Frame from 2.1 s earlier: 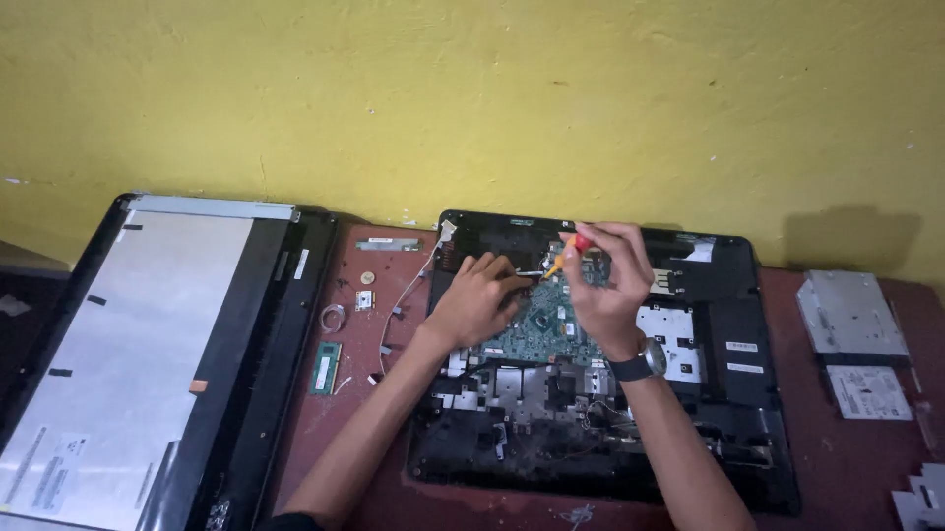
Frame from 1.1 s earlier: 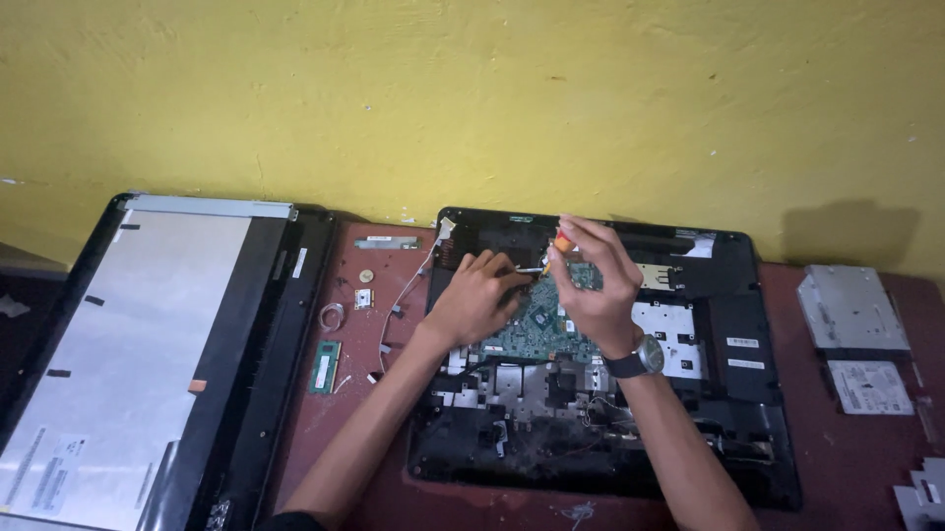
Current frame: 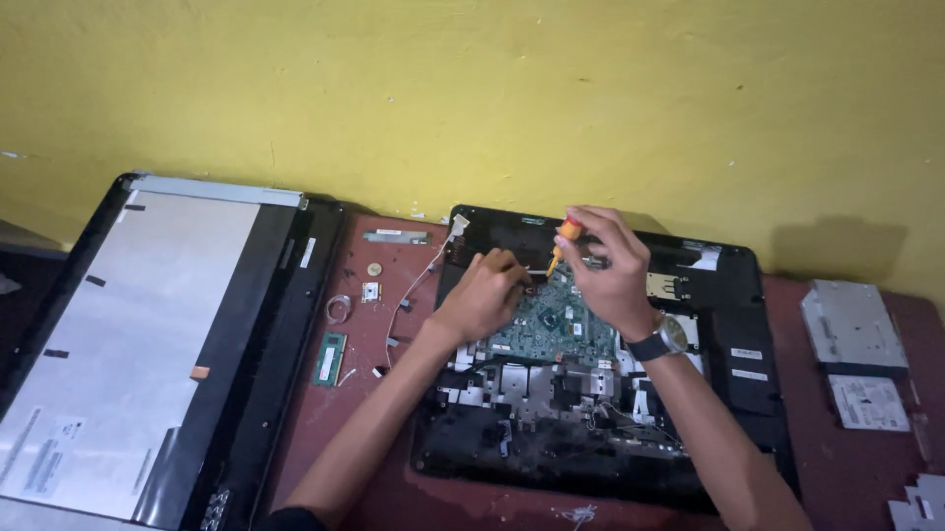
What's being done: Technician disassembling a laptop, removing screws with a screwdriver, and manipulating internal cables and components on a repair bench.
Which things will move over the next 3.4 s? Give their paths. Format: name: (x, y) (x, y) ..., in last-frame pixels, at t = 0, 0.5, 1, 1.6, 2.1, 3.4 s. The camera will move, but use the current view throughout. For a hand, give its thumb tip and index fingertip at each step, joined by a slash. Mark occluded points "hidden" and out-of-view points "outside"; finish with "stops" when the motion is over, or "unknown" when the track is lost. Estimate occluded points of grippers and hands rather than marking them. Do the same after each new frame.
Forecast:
orange screwdriver with red cap: (563, 242) (581, 240) (697, 298) (744, 396) (703, 393) (743, 500)
left hand: (520, 292)/(525, 285) (535, 301)/(537, 269) (536, 308)/(542, 298) (522, 296)/(540, 286) (359, 315)/(360, 315) (361, 319)/(368, 316)
right hand: (561, 238)/(569, 209) (584, 232)/(604, 200) (707, 285)/(750, 268) (766, 390)/(813, 381) (721, 381)/(764, 371) outside/(754, 499)

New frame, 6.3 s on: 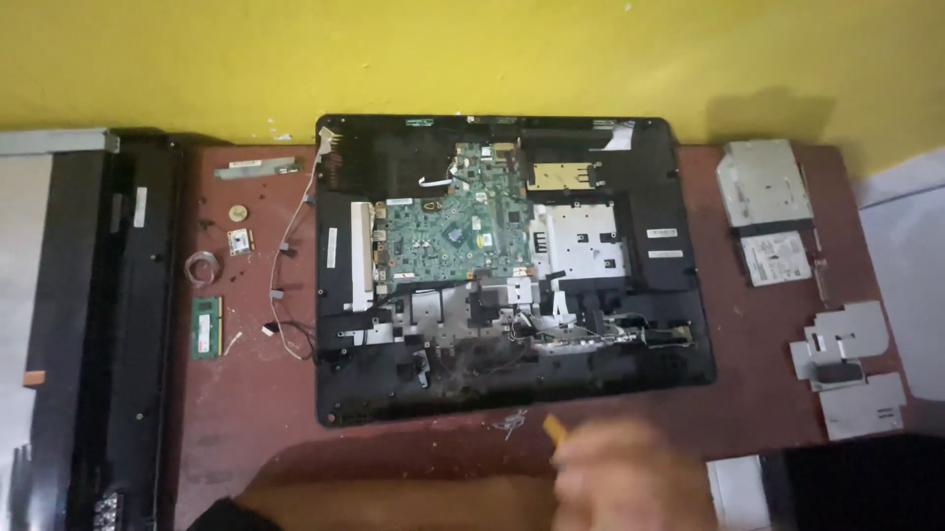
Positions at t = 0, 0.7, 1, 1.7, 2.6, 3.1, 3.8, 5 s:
orange screwdriver with red cap: (564, 440) (712, 191) (731, 178) (701, 179) (692, 187) stops
black computer chassis with green motherboard: (506, 260) (529, 260) (533, 262) (519, 252) stops
thin internal cable with connector: (520, 302) (520, 302) (520, 302) (520, 302) (523, 281) stops
right hand: (590, 491)/(571, 477) (712, 191)/(749, 214) (740, 186)/(747, 195) (710, 178)/(729, 176) (541, 276)/(537, 270) (532, 271)/(539, 279) (522, 271)/(530, 274) (520, 271)/(528, 275)

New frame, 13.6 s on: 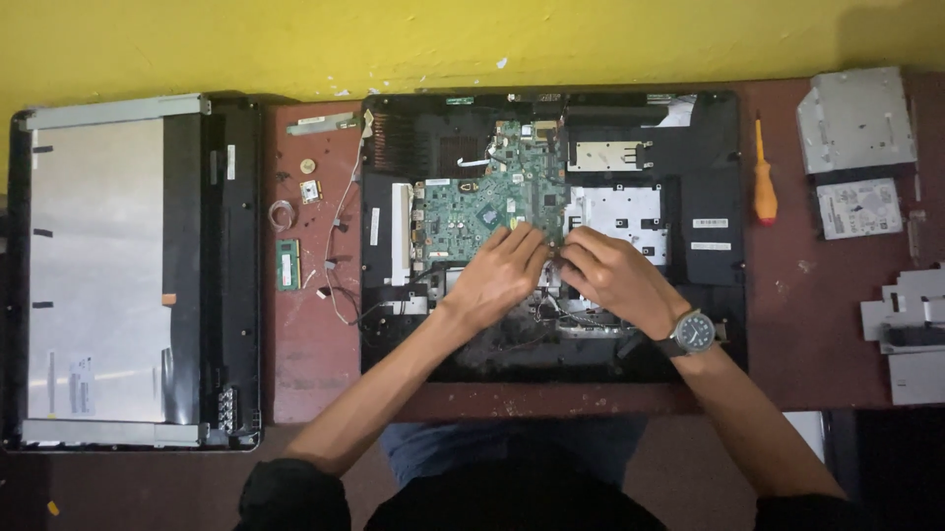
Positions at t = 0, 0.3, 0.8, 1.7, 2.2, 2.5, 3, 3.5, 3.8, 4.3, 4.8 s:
thin internal cable with connector: (555, 263) (558, 267) (604, 357) (593, 336) (615, 351) (608, 354) (628, 337) (639, 328) (636, 331) stops
left hand: (536, 252)/(539, 252) (538, 256)/(537, 254) (496, 416)/(498, 399) (587, 383)/(592, 375) (604, 351)/(613, 355) (597, 348)/(606, 356) (597, 370)/(600, 358) (564, 369)/(566, 356) (561, 362)/(561, 311) stops
right hand: (556, 259)/(568, 264) (568, 261)/(571, 265) (649, 375)/(656, 366) (617, 342)/(621, 346) (611, 359)/(613, 342) (609, 359)/(611, 337) (663, 358)/(666, 345) (684, 339)/(673, 334) (682, 342)/(672, 342) (689, 344)/(665, 341) (685, 328)/(666, 333)

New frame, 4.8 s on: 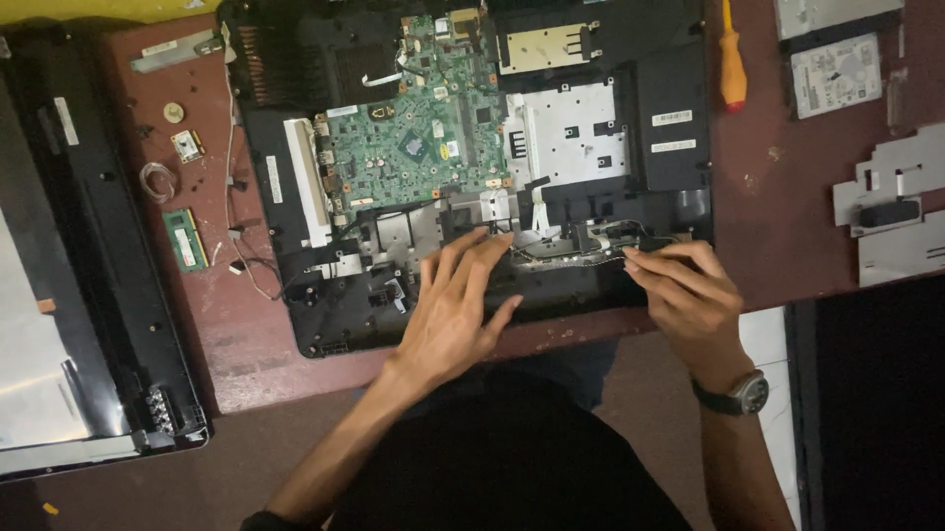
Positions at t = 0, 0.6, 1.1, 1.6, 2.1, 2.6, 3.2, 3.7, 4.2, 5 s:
thin internal cable with connector: (589, 261) (591, 260) (542, 269) (528, 266) (532, 267) (532, 267) (531, 270) (531, 270) (521, 266) (507, 282)
left hand: (513, 300)/(510, 244) (514, 298)/(512, 240) (508, 296)/(507, 234) (510, 274)/(518, 246) (500, 274)/(514, 246) (497, 283)/(517, 236) (500, 292)/(532, 227) (483, 304)/(522, 229) (472, 266)/(517, 222) (375, 291)/(381, 269)
right hand: (649, 250)/(628, 259) (641, 254)/(630, 265) (560, 286)/(547, 285) (552, 286)/(527, 284) (561, 296)/(531, 281) (528, 314)/(532, 282) (515, 322)/(531, 286) (521, 323)/(532, 283) (507, 310)/(517, 249) (519, 286)/(507, 305)

